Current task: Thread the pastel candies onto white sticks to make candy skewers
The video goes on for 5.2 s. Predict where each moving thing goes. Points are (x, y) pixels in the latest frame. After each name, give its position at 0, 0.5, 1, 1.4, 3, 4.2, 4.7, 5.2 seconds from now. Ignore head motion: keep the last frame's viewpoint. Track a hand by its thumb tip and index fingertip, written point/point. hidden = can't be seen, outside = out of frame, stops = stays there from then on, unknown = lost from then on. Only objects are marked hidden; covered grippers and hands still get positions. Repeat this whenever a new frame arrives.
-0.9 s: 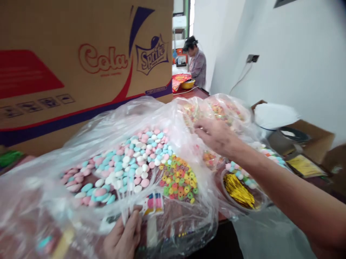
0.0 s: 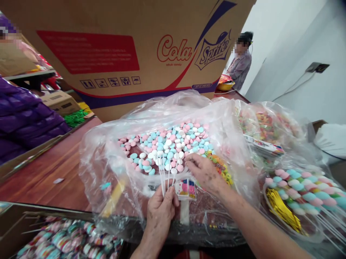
bunch of white sticks: (165, 180) (164, 180) (163, 182) (163, 180) hidden (174, 178) (172, 179) (170, 179)
pastel candy skewer: hidden hidden hidden hidden hidden (181, 175) (174, 182) (178, 176)
pink candy: hidden hidden hidden hidden (193, 157) (186, 160) (174, 181) (177, 182)
right hand: (186, 162)/(184, 166) (187, 158)/(183, 155) (181, 173)/(175, 170) (193, 166)/(186, 164) (193, 158)/(192, 154) (189, 162)/(182, 156) (177, 180)/(171, 178) (203, 159)/(200, 160)

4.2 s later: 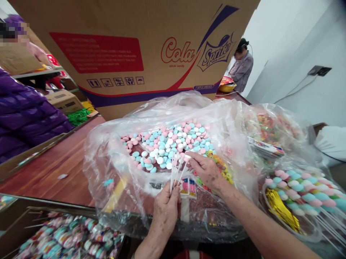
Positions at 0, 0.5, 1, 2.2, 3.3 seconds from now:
pastel candy skewer: (182, 173) (175, 180) (179, 174) (187, 173) (187, 173)
pink candy: (187, 158) (175, 178) (178, 179) (183, 182) (184, 182)
right hand: (190, 160)/(183, 155) (179, 178)/(173, 176) (204, 158)/(201, 160) (196, 162)/(194, 159) (196, 160)/(191, 155)

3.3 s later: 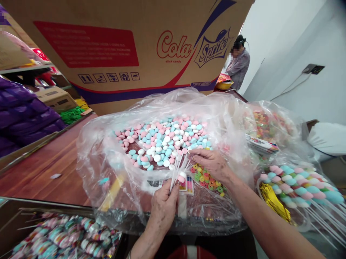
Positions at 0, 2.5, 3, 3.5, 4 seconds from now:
bunch of white sticks: (175, 174) (168, 174) (168, 174) (168, 174) (173, 174)
right hand: (193, 158)/(188, 152) (191, 162)/(186, 163) (191, 162)/(188, 160) (190, 161)/(186, 158) (191, 153)/(193, 150)

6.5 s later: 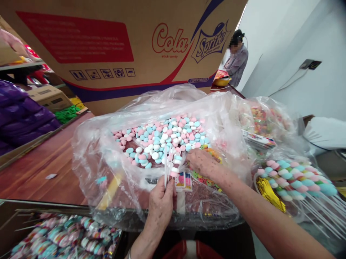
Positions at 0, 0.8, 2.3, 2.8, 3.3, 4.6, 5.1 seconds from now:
yellow-green candy ring: hidden (189, 152) (175, 153) (175, 154) hidden (181, 157) hidden
right hand: (191, 162)/(188, 164) (189, 156)/(188, 151) (192, 152)/(188, 150) (190, 153)/(185, 149) (187, 150)/(184, 146) (185, 154)/(177, 148) (184, 159)/(176, 155)

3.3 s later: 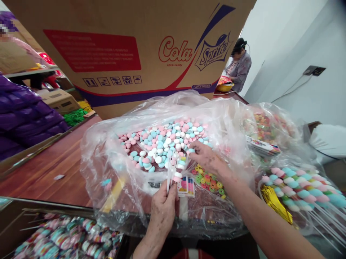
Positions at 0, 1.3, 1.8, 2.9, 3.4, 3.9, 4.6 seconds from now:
bunch of white sticks: hidden (172, 175) (171, 174) hidden hidden hidden (162, 176)
pastel candy skewer: hidden (181, 169) (180, 170) (178, 163) (318, 149) (322, 169) (322, 169)
right hand: (190, 155)/(187, 151) (188, 159)/(180, 152) (187, 163)/(178, 159) (176, 172)/(177, 160) (316, 158)/(311, 142) (331, 171)/(323, 167) (175, 164)/(171, 165)

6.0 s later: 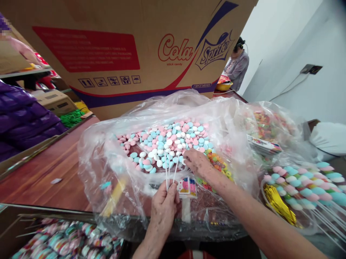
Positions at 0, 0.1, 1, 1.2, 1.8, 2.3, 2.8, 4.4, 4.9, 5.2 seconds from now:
bunch of white sticks: (168, 178) (169, 177) (177, 176) (177, 175) (179, 173) (176, 174) (176, 175) hidden (171, 176) (171, 176)
white candy: hidden hidden (192, 155) (192, 155) (193, 157) (189, 156) (190, 156) (181, 175) (179, 174) (179, 173)
left hand: (177, 183)/(177, 186) (177, 183)/(177, 187) (180, 186)/(180, 200) stops
right hand: (185, 159)/(184, 161) (185, 160)/(184, 162) (192, 157)/(193, 154) (192, 158)/(194, 154) (194, 160)/(192, 156) (191, 160)/(186, 154) (194, 161)/(189, 153) (184, 176)/(175, 175) unknown

